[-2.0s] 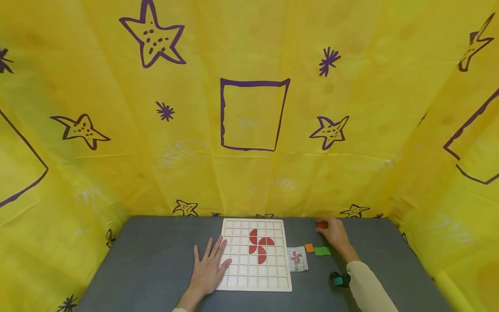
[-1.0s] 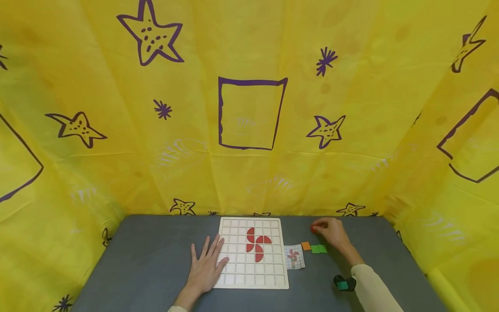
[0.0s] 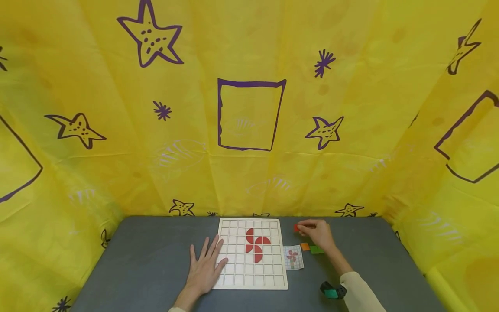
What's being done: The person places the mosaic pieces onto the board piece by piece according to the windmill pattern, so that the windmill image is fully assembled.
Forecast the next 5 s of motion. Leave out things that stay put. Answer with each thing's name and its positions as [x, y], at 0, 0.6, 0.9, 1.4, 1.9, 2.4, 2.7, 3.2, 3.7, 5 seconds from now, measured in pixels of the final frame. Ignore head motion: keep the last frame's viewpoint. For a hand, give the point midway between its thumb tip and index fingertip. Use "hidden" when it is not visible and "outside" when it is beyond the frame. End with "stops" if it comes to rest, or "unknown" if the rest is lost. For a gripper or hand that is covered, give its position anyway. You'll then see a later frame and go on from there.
red quarter-circle mosaic piece: [296, 229] [286, 232] [279, 234] [264, 236] [254, 242] [250, 246] [249, 246] [249, 247] [247, 247] [241, 248]
right hand: [297, 228] [285, 232] [278, 233] [265, 237] [252, 244] [246, 243] [247, 243] [245, 244] [243, 247] [239, 248]

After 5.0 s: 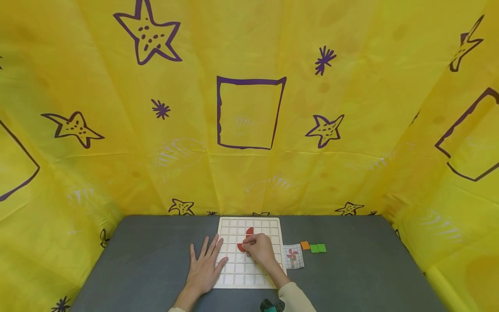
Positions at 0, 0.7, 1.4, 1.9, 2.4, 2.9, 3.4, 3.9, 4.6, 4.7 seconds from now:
right hand: [239, 248] [238, 248] [255, 235] [268, 229] [284, 232] [303, 238] [316, 244] [318, 251] [321, 252] [322, 253]

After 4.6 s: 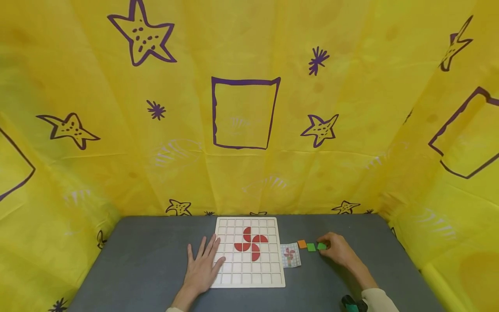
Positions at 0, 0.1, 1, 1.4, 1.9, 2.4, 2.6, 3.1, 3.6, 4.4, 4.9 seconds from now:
green square mosaic piece: [321, 246] [322, 247] [316, 242] [313, 242] [304, 237] [288, 241] [281, 244] [271, 248] [254, 251] [246, 257] [246, 257]
right hand: [318, 251] [318, 251] [316, 241] [313, 240] [304, 238] [288, 240] [282, 243] [270, 246] [253, 250] [245, 256] [246, 256]

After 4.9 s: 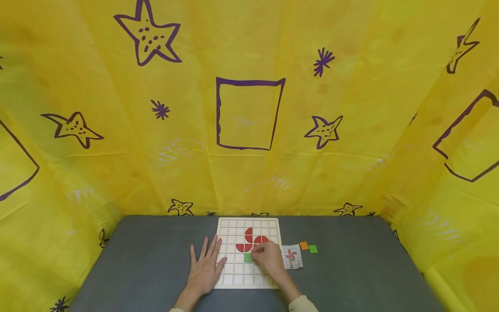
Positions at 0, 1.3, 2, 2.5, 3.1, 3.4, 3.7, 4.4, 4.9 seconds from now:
right hand: [248, 257] [266, 239] [291, 235] [298, 241] [299, 247] [299, 246] [301, 247] [301, 242] [295, 241]

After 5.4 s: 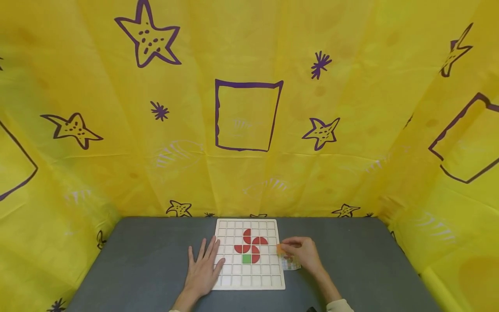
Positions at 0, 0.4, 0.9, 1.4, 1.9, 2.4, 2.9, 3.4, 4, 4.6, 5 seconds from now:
orange square mosaic piece: [280, 250] [268, 251] [254, 263] [246, 268] stops
right hand: [278, 247] [267, 250] [252, 261] [243, 267] [244, 269] [250, 259] [279, 244] [291, 244] [305, 249] [307, 255] [308, 252]

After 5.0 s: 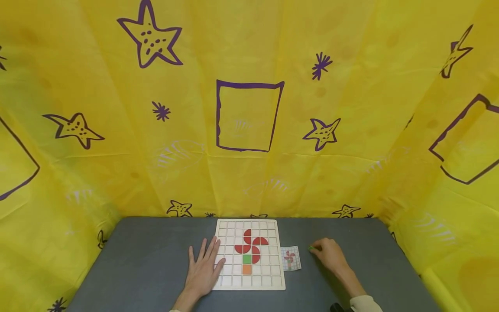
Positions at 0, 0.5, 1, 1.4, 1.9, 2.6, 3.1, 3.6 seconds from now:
green square mosaic piece: [311, 249] [308, 240] [303, 241] [299, 248] [290, 254] [276, 266] [261, 270] [249, 279]
right hand: [309, 253] [306, 241] [302, 241] [297, 249] [289, 253] [275, 266] [260, 270] [247, 279]

